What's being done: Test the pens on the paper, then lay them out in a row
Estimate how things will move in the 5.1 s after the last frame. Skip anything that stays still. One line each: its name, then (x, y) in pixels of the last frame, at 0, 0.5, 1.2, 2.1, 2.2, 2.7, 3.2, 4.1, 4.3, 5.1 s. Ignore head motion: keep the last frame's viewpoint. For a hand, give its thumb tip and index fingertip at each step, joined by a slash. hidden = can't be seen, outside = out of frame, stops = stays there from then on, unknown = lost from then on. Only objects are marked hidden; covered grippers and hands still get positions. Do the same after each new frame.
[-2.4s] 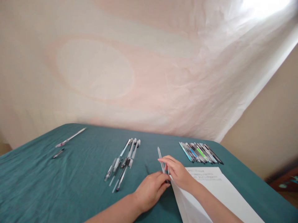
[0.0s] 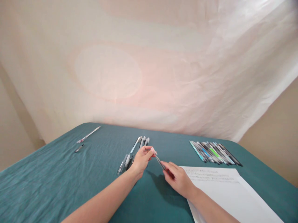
translucent white pen: (162, 165) (164, 165) (165, 163) (173, 153) (181, 148) (194, 149) (192, 148) (195, 147) stops
translucent white pen cap: (154, 153) (157, 155) (159, 155) (168, 146) (177, 142) (190, 144) hidden hidden hidden hidden
left hand: (154, 149)/(154, 149) (157, 152)/(156, 152) (163, 162)/(157, 152) (162, 158)/(152, 147) (163, 160)/(156, 150) (167, 172)/(168, 170) stops
right hand: (166, 173)/(160, 163) (167, 171)/(160, 162) (168, 168)/(162, 160) (176, 154)/(173, 151) (183, 149)/(181, 147) (194, 149)/(195, 146) (192, 146)/(196, 142) unknown

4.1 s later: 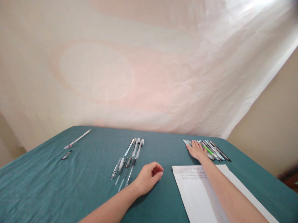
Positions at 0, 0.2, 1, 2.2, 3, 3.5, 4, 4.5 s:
clear pen with black grip: (130, 174) (130, 174) (130, 174) (129, 177) (152, 179) (148, 170) (148, 171) (147, 164)
thin ink refill: (124, 179) (124, 179) (124, 179) (124, 179) (134, 162) (132, 142) (133, 142) (142, 149)
left hand: (163, 174)/(164, 173) (163, 174)/(164, 173) (162, 175)/(163, 173) (126, 168)/(129, 162) (132, 165)/(135, 164) (136, 144)/(138, 143) (136, 143)/(138, 142) (136, 157)/(134, 160)

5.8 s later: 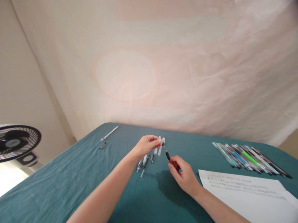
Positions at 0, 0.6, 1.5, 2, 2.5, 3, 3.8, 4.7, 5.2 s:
clear pen with black grip: (171, 162) (174, 161) (177, 158) (177, 158) (177, 158) (177, 157) (176, 156) (176, 154) (177, 154)
left hand: (161, 141)/(162, 144) (165, 142)/(166, 145) (166, 142)/(167, 145) stops
right hand: (171, 165)/(170, 165) (172, 163)/(171, 164) (175, 158)/(174, 156) (176, 158)/(174, 158) (175, 158)/(174, 158) (176, 158)/(175, 157) (175, 157)/(174, 158) (179, 153)/(175, 159) (178, 154)/(175, 157)

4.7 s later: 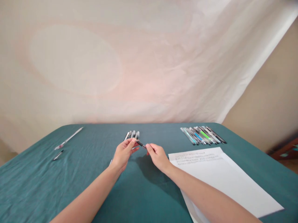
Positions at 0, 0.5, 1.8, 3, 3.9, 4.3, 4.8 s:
clear pen with black grip: (146, 147) (146, 147) (183, 142) (192, 155) (195, 157) stops
white sheet of paper: (216, 183) (216, 183) (216, 183) (208, 178) stops
left hand: (135, 141)/(138, 141) (135, 140)/(139, 140) (179, 195)/(181, 180) (185, 197)/(185, 176) stops
right hand: (148, 147)/(145, 153) (147, 148)/(145, 150) (178, 146)/(176, 142) (185, 155)/(184, 158) (185, 159)/(186, 163) stops

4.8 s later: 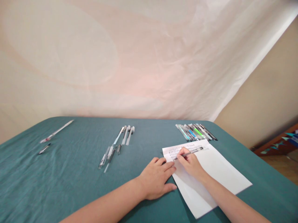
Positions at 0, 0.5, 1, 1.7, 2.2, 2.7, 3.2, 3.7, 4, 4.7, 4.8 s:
clear pen with black grip: (188, 154) (190, 153) (177, 160) (153, 158) (153, 160) (154, 159) (155, 162) (155, 163) (154, 161) (152, 147) (154, 144)
clear and black pen cap: (119, 149) (119, 149) (124, 147) (132, 143) (137, 138) (143, 143) (146, 145) (147, 149) (145, 147) (143, 143) (145, 140)
left hand: (178, 189)/(179, 170) (175, 190)/(173, 172) (119, 143)/(120, 144) (134, 142)/(133, 143) (139, 135)/(138, 136) (145, 139)/(143, 139) (145, 140)/(144, 141) (146, 142)/(144, 143) (144, 141)/(143, 142) (141, 140)/(139, 140) (141, 140)/(140, 139)
right hand: (179, 156)/(180, 159) (179, 153)/(180, 156) (169, 156)/(165, 151) (149, 158)/(147, 155) (151, 163)/(146, 156) (152, 160)/(147, 154) (153, 160)/(146, 158) (152, 160)/(147, 162) (151, 158)/(145, 158) (162, 150)/(160, 151) (164, 149)/(164, 152)

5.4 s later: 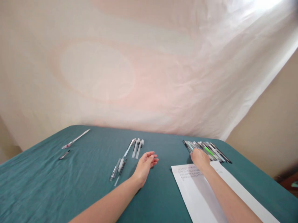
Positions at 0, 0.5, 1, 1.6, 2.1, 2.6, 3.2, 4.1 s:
frosted white pen barrel: (138, 151) (138, 151) hidden hidden hidden (142, 163) (154, 156) (144, 136)
left hand: (154, 155)/(154, 153) (152, 153)/(156, 152) (142, 147)/(140, 147) (140, 148)/(139, 145) (143, 153)/(142, 150) (142, 164)/(143, 163) (154, 160)/(153, 163) (145, 135)/(146, 135)
right hand: (192, 153)/(194, 155) (170, 154)/(173, 156) (157, 160)/(155, 159) (158, 161)/(155, 161) (157, 161)/(155, 161) (158, 161)/(155, 161) (159, 151)/(156, 156) (168, 148)/(164, 150)

